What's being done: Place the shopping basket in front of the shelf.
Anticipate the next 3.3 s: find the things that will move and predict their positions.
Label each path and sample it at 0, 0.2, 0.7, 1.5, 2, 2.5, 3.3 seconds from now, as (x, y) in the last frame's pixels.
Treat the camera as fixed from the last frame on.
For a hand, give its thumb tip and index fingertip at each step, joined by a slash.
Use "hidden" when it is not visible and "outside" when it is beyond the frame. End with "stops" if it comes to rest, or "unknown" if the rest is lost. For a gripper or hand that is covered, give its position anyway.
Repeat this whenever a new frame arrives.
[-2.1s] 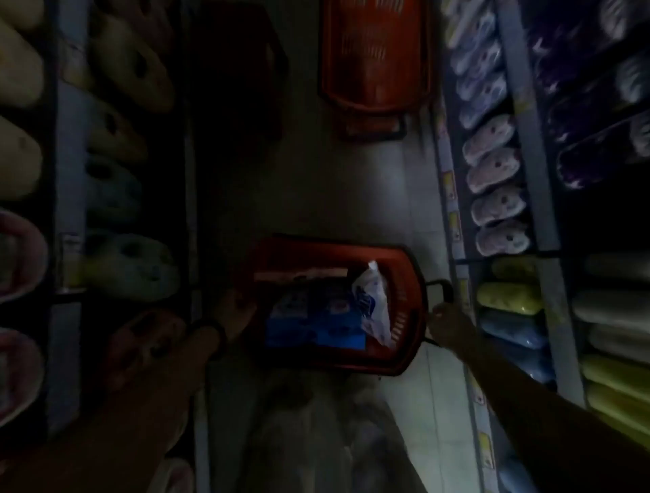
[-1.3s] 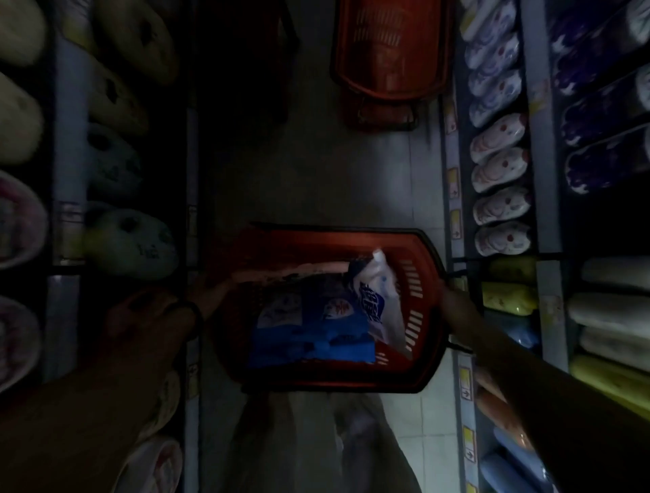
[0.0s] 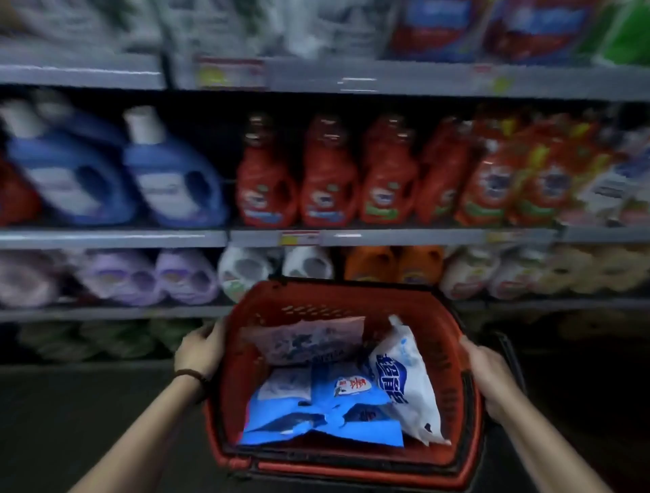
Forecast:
red shopping basket: (343, 384) (241, 396) outside outside outside outside outside
left hand: (225, 315)/(227, 334) (89, 350)/(99, 382) outside outside outside outside outside
right hand: (458, 335)/(451, 357) (345, 320)/(347, 337) (71, 311)/(87, 326) outside outside outside outside

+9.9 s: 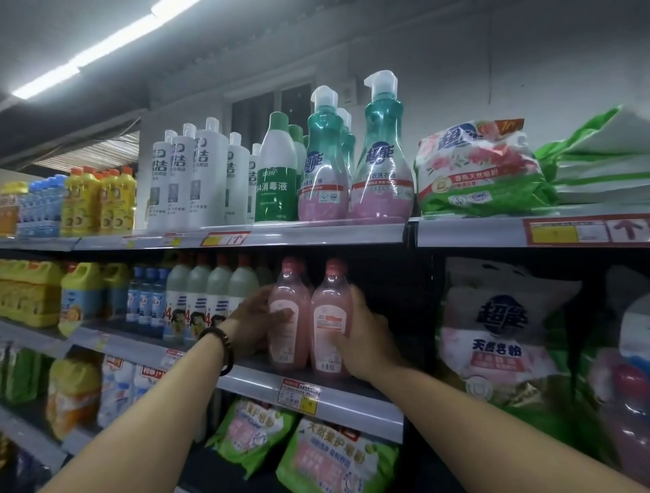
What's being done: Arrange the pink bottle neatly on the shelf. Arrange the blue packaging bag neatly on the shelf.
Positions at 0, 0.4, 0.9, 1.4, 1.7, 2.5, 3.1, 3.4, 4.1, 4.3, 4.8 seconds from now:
pink bottle: (627, 422) (627, 422) (636, 422) (614, 444) (594, 445) (431, 332) (383, 323) (377, 329) stops
blue and white detergent spout pouch: (635, 341) (635, 341) (635, 341) (635, 341) (635, 341) (635, 341) (635, 341) (635, 341) outside outside outside
left hand: (291, 315)/(291, 295) (297, 328)/(276, 306) (588, 485)/(580, 464) outside/(634, 469) outside/(600, 445) (390, 382)/(392, 389) (383, 397)/(377, 386) (378, 393)/(375, 392) outside/(649, 431) outside outside
right hand: (331, 331)/(346, 282) (352, 337)/(364, 315) (628, 485)/(609, 439) outside outside (443, 365)/(451, 343) (388, 348)/(398, 330) (403, 366)/(420, 332) outside outside outside

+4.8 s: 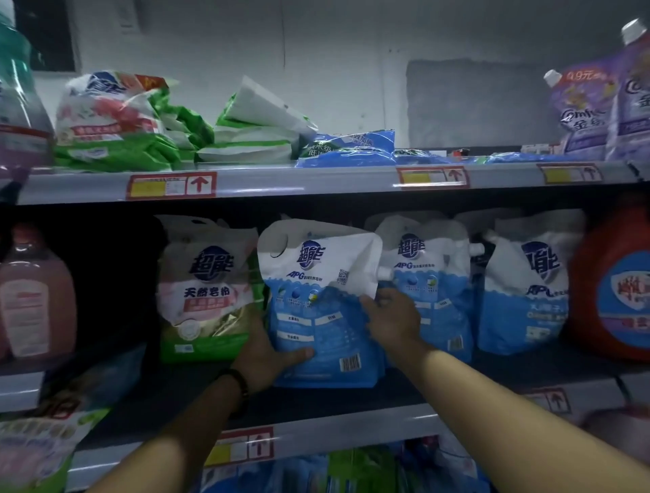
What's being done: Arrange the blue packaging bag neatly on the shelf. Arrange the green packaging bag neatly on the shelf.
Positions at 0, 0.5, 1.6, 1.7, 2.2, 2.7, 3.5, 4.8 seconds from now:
blue and white detergent spout pouch: (322, 303) (331, 305) (510, 298) (528, 296) (548, 286) (544, 294) stops
green and light blue detergent bag: (350, 471) (350, 471) (350, 471) (350, 471) (350, 471) (350, 471) (350, 471) outside
left hand: (312, 353)/(279, 308) (327, 365)/(305, 320) (539, 336)/(485, 312) (547, 331)/(510, 308) (572, 328)/(528, 304) (527, 454)/(528, 450) outside outside
right hand: (363, 293)/(367, 301) (404, 270)/(398, 284) (525, 324)/(561, 291) (540, 320)/(578, 291) (556, 327)/(586, 295) (553, 453)/(551, 448) outside outside

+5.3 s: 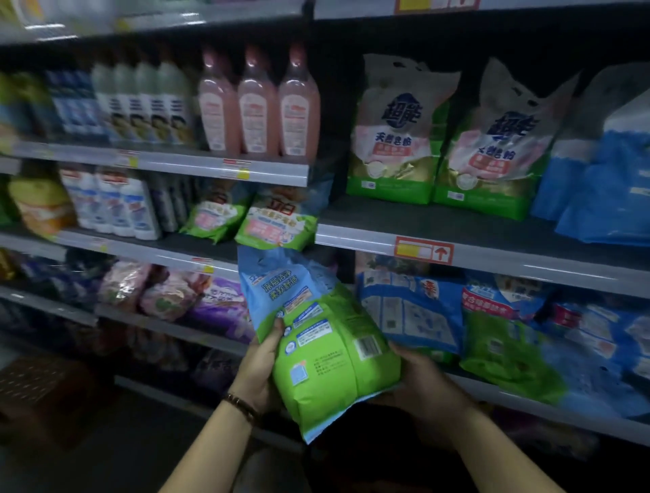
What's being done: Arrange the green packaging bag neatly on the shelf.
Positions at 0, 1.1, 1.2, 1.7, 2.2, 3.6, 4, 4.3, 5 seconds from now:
green and light blue detergent bag: (317, 341) (214, 235) (214, 227) (205, 218) stops
green and light blue detergent bag: (554, 371) (554, 371) (554, 371) (554, 371) (554, 371) (554, 371) (546, 363) (547, 361) (577, 374)
left hand: (283, 320)/(292, 318) (194, 246)/(181, 207) (191, 236)/(182, 199) (210, 219)/(194, 211) (232, 240)/(229, 228) (519, 384)/(508, 351) (504, 388)/(505, 343) (487, 367)/(513, 347) (569, 378)/(533, 357)
right hand: (377, 342)/(364, 346) (228, 236)/(231, 226) (225, 229)/(230, 220) (215, 219)/(225, 219) (231, 228)/(238, 225) (560, 393)/(566, 408) (541, 383)/(546, 399) (543, 371)/(540, 387) (572, 383)/(576, 375)

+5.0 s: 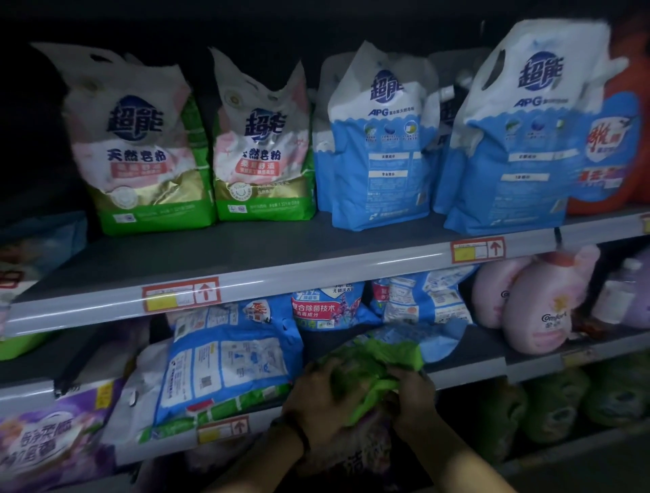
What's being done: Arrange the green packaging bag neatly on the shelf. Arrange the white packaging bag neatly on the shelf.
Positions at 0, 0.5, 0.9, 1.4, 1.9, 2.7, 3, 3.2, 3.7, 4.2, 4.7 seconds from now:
green and light blue detergent bag: (384, 364) (318, 410) (173, 477) outside outside outside outside outside stops
left hand: (369, 382)/(348, 362) (274, 395)/(287, 401) (118, 477)/(120, 464) outside outside outside outside outside (151, 450)/(156, 421) (226, 403)/(220, 352) (226, 371)/(229, 360)
right hand: (384, 373)/(388, 361) (340, 404)/(339, 381) (190, 471)/(200, 448) outside outside outside/(30, 295) outside/(16, 310) outside (178, 418)/(168, 435) (259, 432)/(254, 449) (264, 388)/(262, 394)

